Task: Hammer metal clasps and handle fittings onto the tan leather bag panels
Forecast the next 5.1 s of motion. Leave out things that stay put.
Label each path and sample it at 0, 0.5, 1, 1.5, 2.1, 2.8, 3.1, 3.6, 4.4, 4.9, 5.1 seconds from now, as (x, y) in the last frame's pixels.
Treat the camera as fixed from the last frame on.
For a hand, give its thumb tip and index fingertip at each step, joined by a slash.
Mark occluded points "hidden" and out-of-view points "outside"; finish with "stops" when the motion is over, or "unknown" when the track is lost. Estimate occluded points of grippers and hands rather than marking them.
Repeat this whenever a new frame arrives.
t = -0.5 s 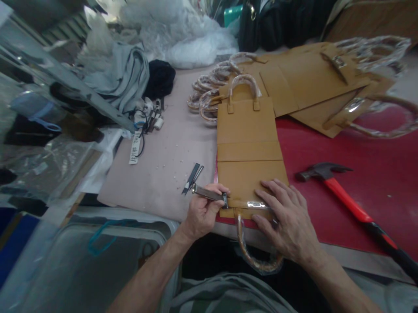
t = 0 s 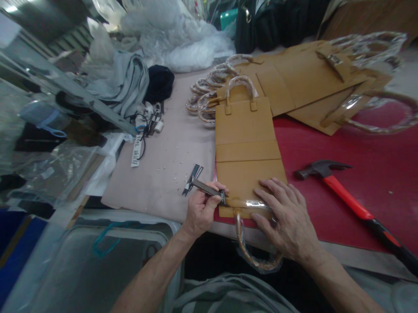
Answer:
red and black claw hammer: (361, 212) (361, 212) (361, 212) (361, 212) (361, 212) (358, 209) (362, 225) hidden (383, 229) (375, 224) (375, 224)
two-pronged steel punch: (208, 189) (209, 190) (210, 191) (213, 197) (218, 199) (227, 196) (230, 193) (231, 192) (227, 197) (228, 198) (217, 192)
left hand: (219, 196)/(219, 192) (221, 198)/(220, 194) (223, 199)/(223, 195) (225, 204)/(226, 202) (227, 205)/(230, 202) (228, 205)/(234, 202) (229, 206)/(235, 203) (229, 204)/(236, 201) (229, 204)/(237, 199) (228, 205)/(235, 203) (225, 203)/(231, 201)
right hand: (255, 211)/(255, 192) (256, 210)/(255, 193) (256, 210)/(255, 193) (255, 210)/(255, 193) (255, 210)/(255, 193) (364, 212)/(369, 213) (347, 226)/(367, 236) unknown

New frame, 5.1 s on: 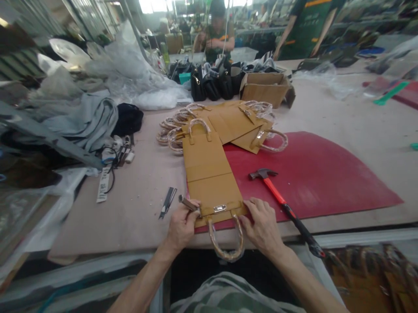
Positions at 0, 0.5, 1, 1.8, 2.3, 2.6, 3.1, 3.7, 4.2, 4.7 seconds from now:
tan leather bag panel with handles: (210, 176) (209, 175) (209, 176) (211, 189) (209, 188) (208, 190) (208, 191) (209, 190) (206, 181) (205, 181)
two-pronged steel punch: (189, 204) (196, 202) (217, 195) (214, 204) (209, 204) (209, 207) (212, 209) (217, 200) (220, 193) (226, 204)
left hand: (197, 212)/(201, 210) (207, 207)/(208, 204) (226, 200)/(228, 198) (226, 208)/(226, 208) (223, 211)/(223, 211) (224, 213)/(223, 213) (228, 217)/(226, 216) (231, 212)/(231, 209) (228, 203)/(231, 200) (231, 212)/(234, 209)
right hand: (244, 214)/(242, 204) (243, 215)/(242, 206) (245, 218)/(240, 212) (235, 228)/(228, 226) (233, 233)/(233, 242) (233, 236)/(232, 244) (233, 236)/(232, 245) (236, 233)/(234, 239) (231, 219)/(231, 223) (234, 227)/(234, 234)

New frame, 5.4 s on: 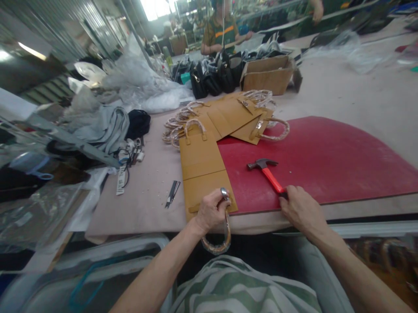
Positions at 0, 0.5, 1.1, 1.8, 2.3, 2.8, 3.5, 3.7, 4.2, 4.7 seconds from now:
red and black claw hammer: (282, 192) (277, 196) (327, 208) (302, 197) (283, 189) stops
two-pronged steel punch: (225, 195) (223, 193) (228, 192) (228, 193) (226, 196) (165, 176) (152, 187) stops
left hand: (227, 201)/(230, 198) (227, 201)/(229, 199) (227, 202)/(230, 201) (227, 202)/(230, 202) (228, 202)/(232, 200) (175, 179)/(175, 185) (195, 212)/(199, 213) (195, 213)/(198, 214) (188, 217)/(197, 218) (195, 220)/(200, 206)
right hand: (281, 198)/(285, 198) (271, 189)/(274, 202) (298, 214)/(300, 222) (289, 201)/(302, 215) (238, 204)/(236, 188) (232, 208)/(227, 193) (228, 202)/(223, 201) (225, 205)/(220, 204) (227, 209)/(226, 214) (229, 207)/(223, 198)

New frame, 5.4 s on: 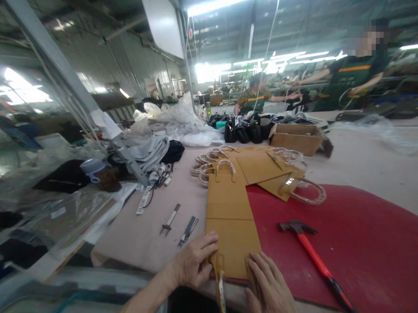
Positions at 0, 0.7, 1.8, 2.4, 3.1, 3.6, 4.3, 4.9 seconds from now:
flat dark steel chisel: (187, 230) (187, 230) (187, 230) (188, 225) (210, 236) (223, 244) (223, 246) (226, 248)
left hand: (205, 268)/(219, 249) (209, 262)/(222, 244) (182, 227)/(181, 229) (187, 234)/(183, 233) (213, 237)/(209, 229) (225, 252)/(227, 247) (225, 255)/(226, 248) (227, 255)/(230, 250)
right hand: (249, 288)/(248, 261) (251, 276)/(250, 256) (245, 264)/(246, 247) stops

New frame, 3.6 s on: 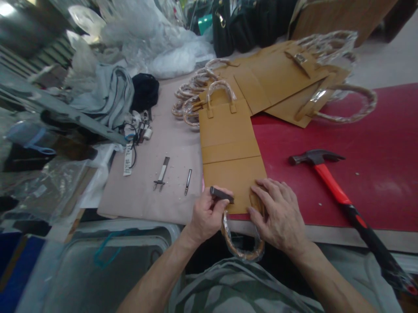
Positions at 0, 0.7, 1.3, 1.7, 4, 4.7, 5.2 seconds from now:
red and black claw hammer: (344, 201) (344, 201) (344, 201) (344, 201) hidden (335, 200) (336, 205)
flat dark steel chisel: (221, 195) (222, 197) (225, 199) (228, 196) (232, 197) (231, 203) (226, 197)
left hand: (226, 199)/(228, 195) (225, 202)/(227, 195) (228, 202)/(232, 197) stops

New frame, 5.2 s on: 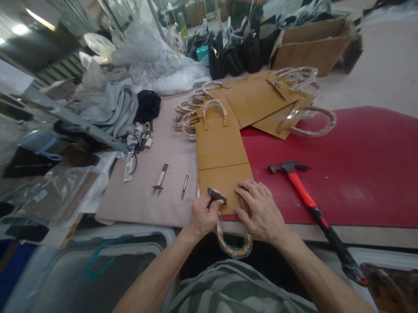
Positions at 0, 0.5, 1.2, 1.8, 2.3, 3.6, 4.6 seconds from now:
red and black claw hammer: (310, 204) (310, 204) (310, 204) (310, 204) (310, 204) (350, 226) (307, 206)
flat dark steel chisel: (217, 196) (214, 199) (222, 197) (224, 194) (226, 194) (231, 193) (230, 194)
left hand: (220, 199)/(224, 199) (219, 201)/(223, 198) (226, 199)/(231, 196) (227, 199)/(233, 197) (229, 200)/(232, 198) (230, 202)/(233, 199) (233, 201)/(234, 199)
right hand: (238, 207)/(236, 192) (238, 206)/(235, 191) (238, 206)/(236, 191) (239, 206)/(236, 191) (264, 202)/(262, 191) (325, 219)/(328, 235) (246, 209)/(245, 192)

